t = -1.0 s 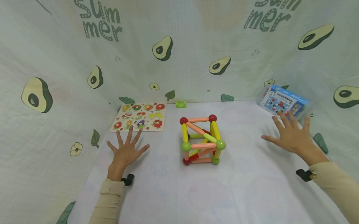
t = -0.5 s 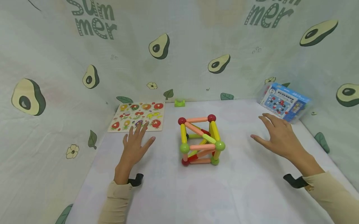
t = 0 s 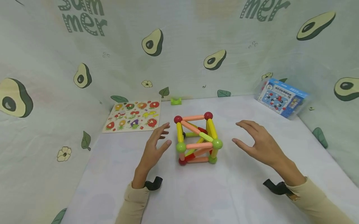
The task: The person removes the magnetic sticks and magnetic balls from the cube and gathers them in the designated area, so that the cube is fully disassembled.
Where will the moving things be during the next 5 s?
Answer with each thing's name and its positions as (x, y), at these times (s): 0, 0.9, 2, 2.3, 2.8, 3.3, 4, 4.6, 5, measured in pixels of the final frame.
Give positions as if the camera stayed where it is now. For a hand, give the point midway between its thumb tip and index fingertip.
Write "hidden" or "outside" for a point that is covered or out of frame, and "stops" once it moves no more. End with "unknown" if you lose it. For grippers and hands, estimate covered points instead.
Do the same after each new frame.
green magnetic ball: (218, 144) (218, 144) (218, 145) (218, 145) (220, 147) (221, 148) (222, 148) (227, 146) (236, 143)
short lime magnetic stick: (206, 137) (206, 137) (206, 137) (206, 137) (207, 139) (208, 140) (209, 140) (214, 140) (221, 139)
left hand: (170, 132) (183, 148) stops
right hand: (238, 134) (217, 147) (217, 147) (217, 147) (218, 148) (220, 147) (219, 149) (225, 147) (232, 143)

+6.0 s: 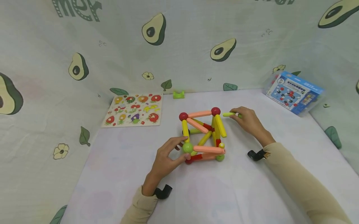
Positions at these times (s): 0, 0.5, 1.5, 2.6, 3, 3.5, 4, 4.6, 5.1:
green magnetic ball: (240, 115) (236, 115) (237, 101) (209, 92) (204, 93) stops
right hand: (233, 116) (230, 116) (238, 101) (211, 92) (206, 93) (207, 92) (216, 95) (226, 133) (220, 142)

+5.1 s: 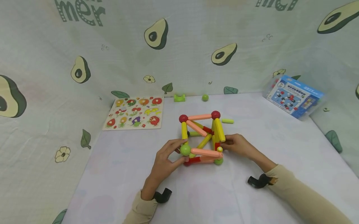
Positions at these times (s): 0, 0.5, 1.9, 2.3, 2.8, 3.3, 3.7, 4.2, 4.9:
magnetic stick-and-ball cube: (201, 139) (189, 138) (174, 137) stops
pink magnetic stick: (211, 158) (197, 157) (181, 155) (182, 155) (185, 161) (201, 155) (219, 125) (213, 110) (204, 110)
yellow magnetic stick: (220, 130) (207, 129) (191, 127) stops
yellow magnetic stick: (219, 151) (206, 150) (189, 149) stops
pink magnetic stick: (206, 152) (191, 151) (175, 148) stops
pink magnetic stick: (197, 128) (184, 127) (169, 125) stops
left hand: (188, 152) (173, 150) (158, 146) stops
right hand: (221, 145) (209, 144) (192, 156) (189, 159) (194, 164) (211, 157) (228, 128) (217, 113) (208, 115)

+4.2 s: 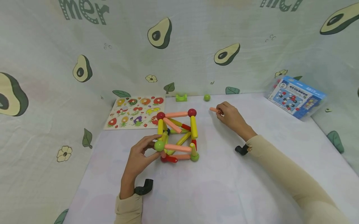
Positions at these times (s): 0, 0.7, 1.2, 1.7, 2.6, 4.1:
pink magnetic stick: (215, 110) (207, 110) stops
right hand: (219, 112) (210, 115) (219, 115) (233, 122) (228, 121) (205, 133)

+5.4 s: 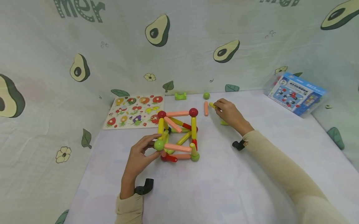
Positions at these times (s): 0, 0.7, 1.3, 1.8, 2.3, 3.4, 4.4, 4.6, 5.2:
yellow magnetic stick: (194, 149) (194, 149) (194, 149) (194, 149) (197, 151) (222, 113) (214, 106) (213, 107) (212, 108)
right hand: (217, 108) (212, 110) (210, 112) (203, 130) (196, 156) (227, 116) (218, 109) (217, 110) (211, 114)

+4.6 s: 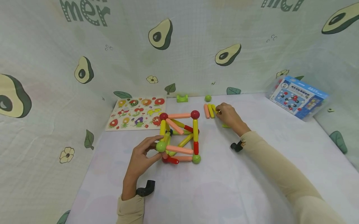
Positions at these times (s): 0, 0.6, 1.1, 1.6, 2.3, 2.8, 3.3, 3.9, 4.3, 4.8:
pink magnetic stick: (179, 149) (179, 149) (180, 150) (186, 149) (221, 117) (224, 109) (221, 108) (217, 110) stops
right hand: (218, 113) (212, 117) (190, 157) (196, 152) (228, 121) (229, 111) (225, 110) (222, 113) (221, 115) (207, 119)

